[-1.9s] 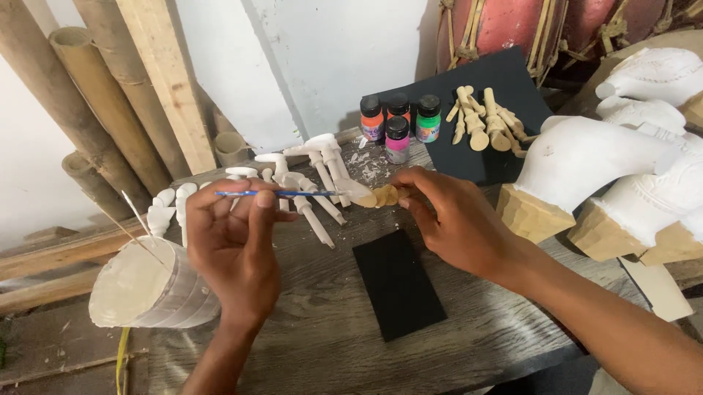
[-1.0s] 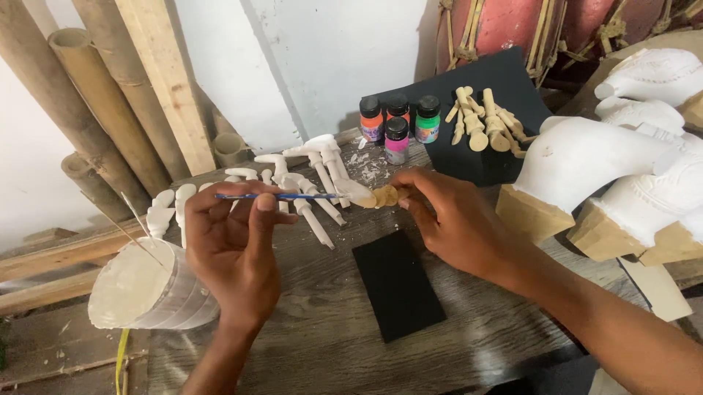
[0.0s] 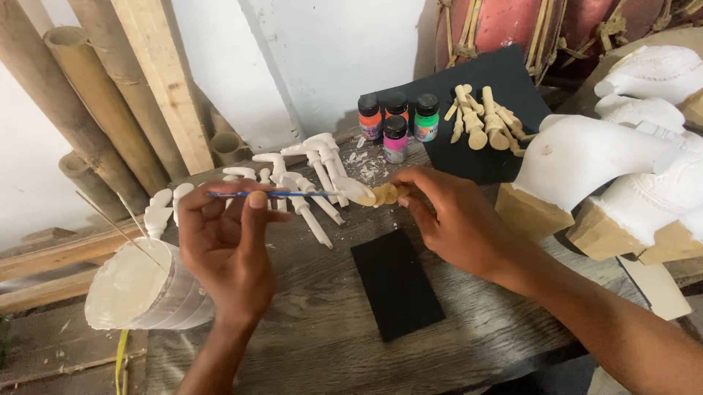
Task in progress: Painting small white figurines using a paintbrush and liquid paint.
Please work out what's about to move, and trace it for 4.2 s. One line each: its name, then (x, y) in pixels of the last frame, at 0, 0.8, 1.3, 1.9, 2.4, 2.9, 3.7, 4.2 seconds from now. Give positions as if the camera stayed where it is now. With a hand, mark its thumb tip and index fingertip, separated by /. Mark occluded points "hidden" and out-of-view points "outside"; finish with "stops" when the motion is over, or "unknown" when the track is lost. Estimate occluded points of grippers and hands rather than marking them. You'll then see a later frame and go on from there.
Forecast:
blue paintbrush: (277, 194) (273, 195) (284, 198) (281, 198) (280, 193) (265, 184) stops
left hand: (254, 195)/(232, 192) (250, 196)/(230, 195) (264, 200)/(248, 195) (257, 201)/(237, 197) (254, 196)/(236, 191) (236, 187)/(214, 186) (235, 189)/(209, 189) (237, 190)/(212, 192)

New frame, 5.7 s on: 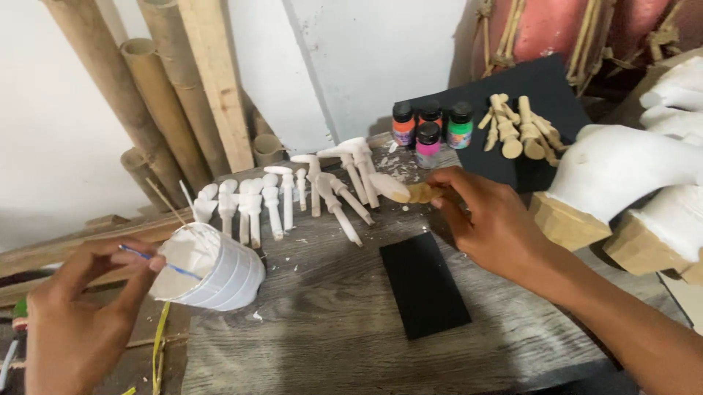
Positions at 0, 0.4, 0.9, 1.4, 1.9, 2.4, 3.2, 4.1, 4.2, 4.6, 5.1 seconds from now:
blue paintbrush: (165, 264) (180, 267) (142, 245) (122, 244) (133, 248) (131, 248) (99, 237) (326, 179) (332, 182) (331, 180) (320, 175)
left hand: (155, 262)/(144, 256) (192, 278)/(187, 273) (131, 241)/(116, 225) (105, 237)/(80, 225) (112, 236)/(86, 221) (111, 237)/(86, 218) (54, 233)/(35, 218) (295, 173)/(283, 161) (300, 175)/(287, 165) (303, 174)/(290, 168) (293, 175)/(279, 163)

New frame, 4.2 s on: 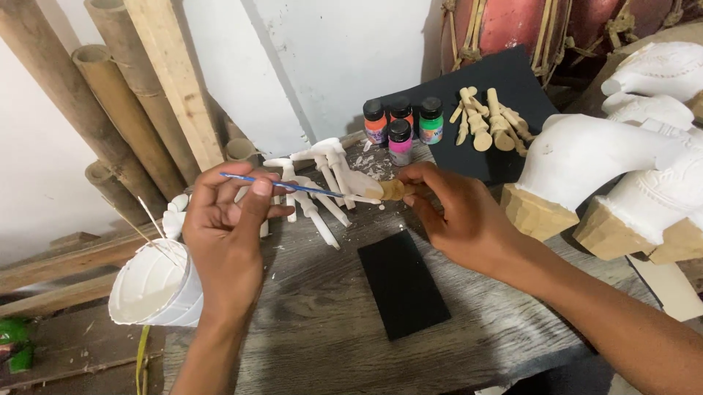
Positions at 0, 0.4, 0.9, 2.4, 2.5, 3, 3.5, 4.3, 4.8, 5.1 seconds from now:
blue paintbrush: (299, 188) (298, 186) (286, 181) (282, 190) (278, 189) (293, 194) (290, 193) stops
left hand: (263, 183)/(249, 172) (267, 182)/(254, 176) (256, 183)/(241, 171) (256, 194)/(242, 189) (255, 194)/(238, 186) (269, 198)/(253, 191) (267, 197)/(249, 191) stops

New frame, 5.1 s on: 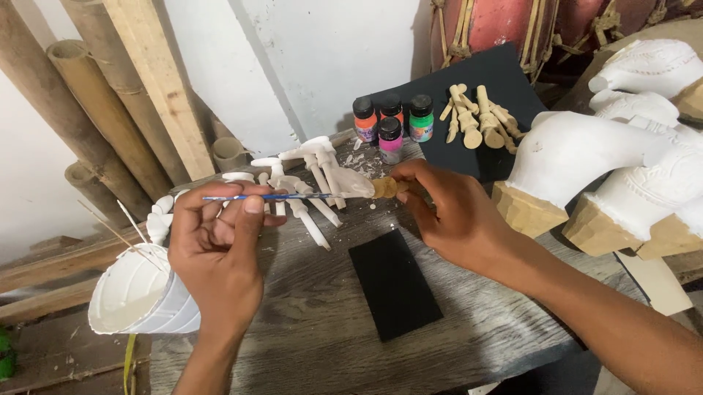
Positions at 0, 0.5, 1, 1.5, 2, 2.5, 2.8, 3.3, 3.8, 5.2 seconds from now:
blue paintbrush: (275, 196) (280, 195) (262, 188) (261, 189) (264, 192) (249, 183) (276, 198) (254, 191) (255, 186) (261, 190)
left hand: (251, 199)/(233, 194) (255, 198)/(237, 193) (233, 190)/(215, 187) (235, 191)/(216, 189) (238, 193)/(220, 190) (222, 185)/(202, 185) (252, 202)/(234, 196) (227, 195)/(210, 192) (229, 191)/(211, 188) (236, 195)/(217, 193)

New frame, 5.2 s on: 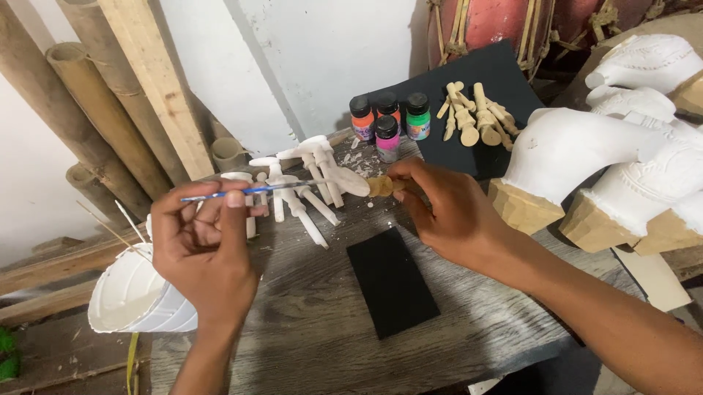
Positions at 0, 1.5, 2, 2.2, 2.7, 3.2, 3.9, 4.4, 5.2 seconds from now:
blue paintbrush: (257, 190) (258, 191) (263, 191) (260, 195) (260, 189) (266, 193) (270, 195) (275, 201) (273, 195)
left hand: (232, 194)/(212, 193) (230, 196)/(210, 198) (237, 198)/(215, 199) (235, 199)/(215, 198) (234, 195)/(212, 195) (242, 199)/(221, 198) (249, 199)/(228, 198) (256, 206)/(239, 203) (251, 196)/(231, 190)

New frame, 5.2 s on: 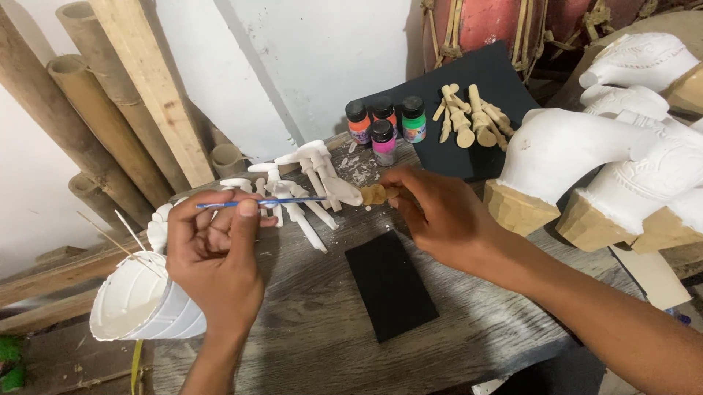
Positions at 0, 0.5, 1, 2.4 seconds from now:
blue paintbrush: (268, 202) (259, 204) (249, 192) (252, 193)
left hand: (246, 203)/(226, 198) (234, 205)/(213, 203) (219, 195)/(199, 196) (223, 195)/(204, 194)

